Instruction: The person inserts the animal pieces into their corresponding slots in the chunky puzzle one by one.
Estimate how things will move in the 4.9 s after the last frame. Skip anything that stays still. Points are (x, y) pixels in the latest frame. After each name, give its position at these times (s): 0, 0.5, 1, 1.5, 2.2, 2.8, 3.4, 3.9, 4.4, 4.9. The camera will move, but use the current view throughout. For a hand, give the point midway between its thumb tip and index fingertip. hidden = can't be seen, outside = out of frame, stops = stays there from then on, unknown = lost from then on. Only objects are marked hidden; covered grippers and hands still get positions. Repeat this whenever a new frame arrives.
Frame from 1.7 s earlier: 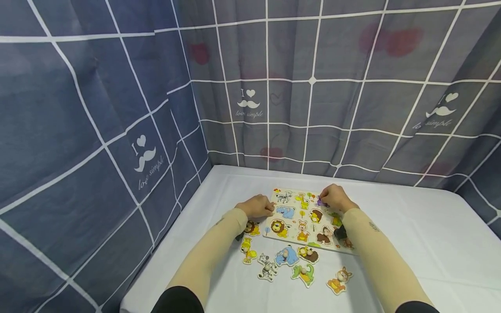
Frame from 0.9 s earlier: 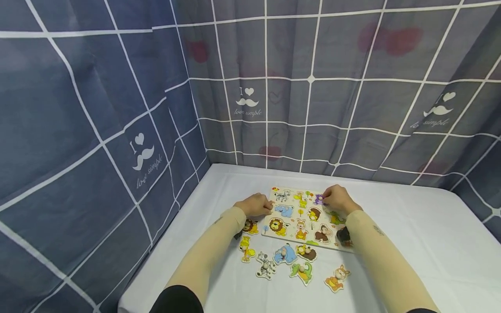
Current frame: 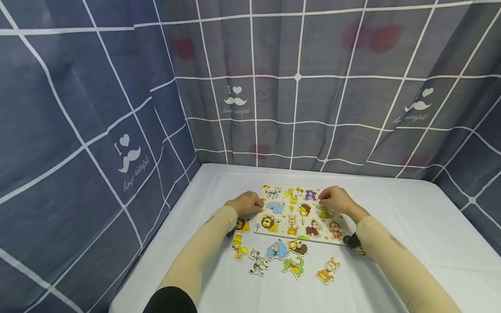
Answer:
orange tiger puzzle piece: (359, 250) (359, 250) (359, 250) (359, 250) (359, 250) (368, 250) stops
right hand: (320, 202) (330, 213) (339, 223) (352, 233) (365, 245) (370, 249) (368, 251) (371, 250) (372, 248) (371, 245)

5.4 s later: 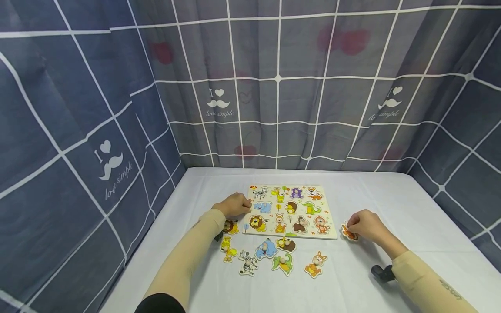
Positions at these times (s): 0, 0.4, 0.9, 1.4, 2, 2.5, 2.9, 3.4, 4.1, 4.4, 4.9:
orange tiger puzzle piece: (349, 232) (346, 228) (343, 223) (339, 218) (332, 211) (328, 209) (325, 205) (320, 200) (316, 196) stops
right hand: (351, 232) (348, 228) (343, 222) (338, 217) (330, 211) (327, 209) (324, 205) (319, 200) (315, 196) stops

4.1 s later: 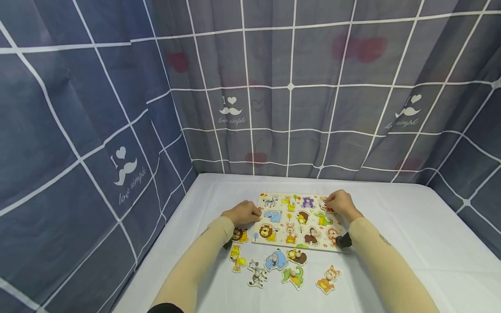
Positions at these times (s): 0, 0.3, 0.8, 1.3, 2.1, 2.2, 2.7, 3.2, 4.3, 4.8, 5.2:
right hand: (327, 206) (326, 206) (325, 204) (325, 205) (329, 210) (330, 210) (332, 213) (324, 213) (295, 242) (290, 267) (289, 279)

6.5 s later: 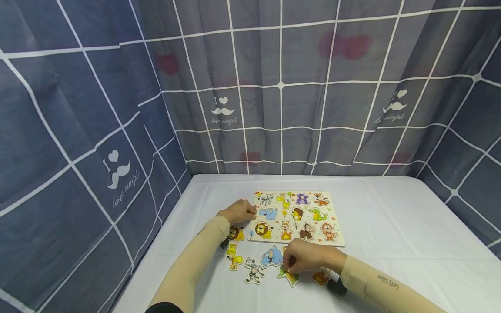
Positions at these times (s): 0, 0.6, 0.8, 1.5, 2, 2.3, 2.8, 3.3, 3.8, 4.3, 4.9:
green crocodile puzzle piece: (289, 275) (288, 273) (289, 270) (293, 256) (297, 247) (303, 241) (310, 232) (314, 227) (317, 222) (319, 217) (319, 216)
right hand: (287, 277) (287, 274) (288, 270) (293, 257) (298, 247) (303, 242) (307, 233) (311, 227) (314, 221) (317, 218) (318, 217)

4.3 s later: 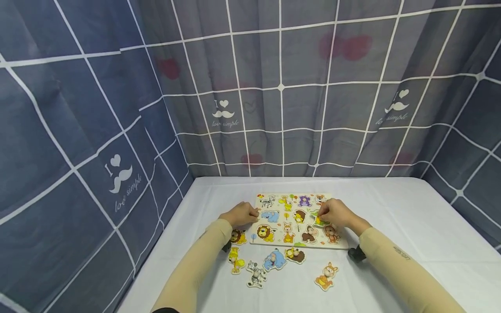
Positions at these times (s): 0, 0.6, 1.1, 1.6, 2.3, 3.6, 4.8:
right hand: (319, 220) (320, 219) (319, 219) (319, 219) (319, 218) (323, 221) (286, 237)

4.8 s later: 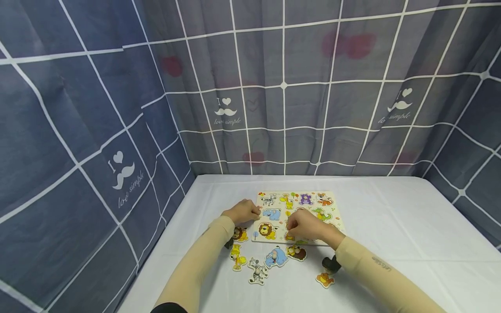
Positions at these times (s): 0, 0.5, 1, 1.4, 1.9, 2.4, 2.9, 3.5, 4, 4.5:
zebra puzzle piece: (258, 271) (258, 271) (258, 271) (258, 271) (257, 275) (257, 276) (256, 276) (258, 269) (265, 256) (271, 241)
right hand: (287, 235) (266, 248) (256, 267) (253, 275) (253, 278) (254, 278) (255, 279) (258, 269) (264, 254) (270, 241)

